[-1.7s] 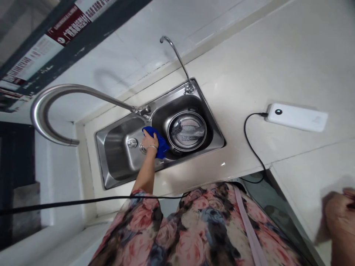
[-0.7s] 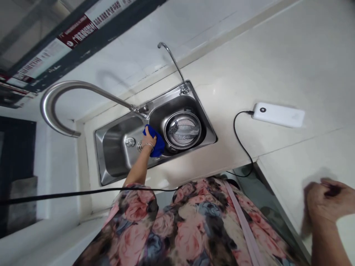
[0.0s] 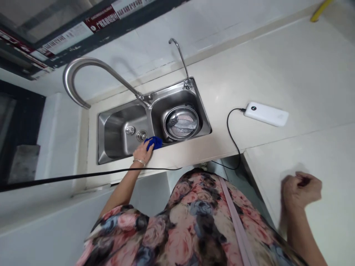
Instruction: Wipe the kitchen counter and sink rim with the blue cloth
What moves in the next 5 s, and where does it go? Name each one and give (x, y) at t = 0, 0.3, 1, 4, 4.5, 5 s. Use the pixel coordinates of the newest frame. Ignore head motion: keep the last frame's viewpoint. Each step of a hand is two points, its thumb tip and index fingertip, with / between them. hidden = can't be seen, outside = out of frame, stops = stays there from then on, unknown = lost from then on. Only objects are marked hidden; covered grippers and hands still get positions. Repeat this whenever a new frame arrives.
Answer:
blue cloth: (154, 143) (154, 167) (179, 152) (92, 175) (115, 163) (147, 149)
left hand: (152, 146)/(151, 140) (158, 175)/(160, 167) (184, 155)/(185, 152) (95, 170)/(90, 172) (113, 159)/(112, 161) (146, 146)/(145, 147)

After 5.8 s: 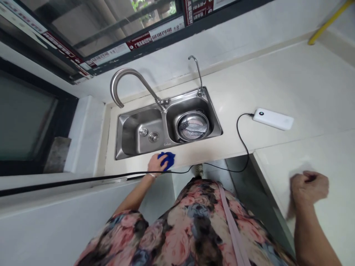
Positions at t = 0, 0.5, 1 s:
blue cloth: (166, 160) (145, 161) (180, 151)
left hand: (165, 162)/(166, 156) (145, 161)/(142, 157) (179, 152)/(179, 147)

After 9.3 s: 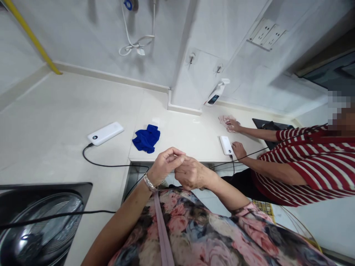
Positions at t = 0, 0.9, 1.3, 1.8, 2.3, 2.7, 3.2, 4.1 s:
left hand: (188, 158)/(183, 157) (169, 157)/(170, 160) (164, 162)/(165, 168) (167, 163)/(167, 166) (155, 157)/(158, 164) (173, 162)/(175, 165) (139, 154)/(146, 161) (31, 218)/(39, 215)
right hand: (175, 176)/(179, 180) (189, 167)/(187, 174) (181, 168)/(178, 175) (179, 169)/(176, 175) (174, 172)/(173, 179) (164, 181)/(165, 187) (179, 139)/(167, 137) (144, 147)/(142, 139)

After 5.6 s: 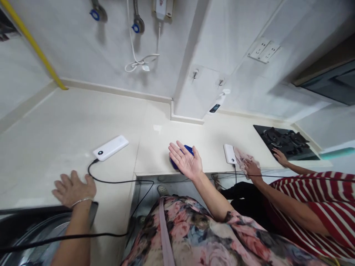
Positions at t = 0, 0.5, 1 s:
blue cloth: (182, 157) (183, 160) (173, 144)
right hand: (193, 144)/(175, 143) (177, 160)/(177, 151) (167, 143)/(167, 137)

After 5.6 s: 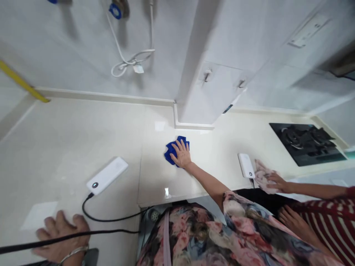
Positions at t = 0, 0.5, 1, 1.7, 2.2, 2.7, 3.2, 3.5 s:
blue cloth: (177, 151) (159, 129) (159, 116) (163, 134) (201, 151) (197, 138) (160, 134) (152, 125)
right hand: (171, 154)/(172, 144) (153, 130)/(154, 123) (151, 115)/(152, 110) (158, 137)/(161, 128) (198, 152)/(198, 144) (182, 136)/(190, 125) (153, 137)/(155, 128) (144, 127)/(149, 119)

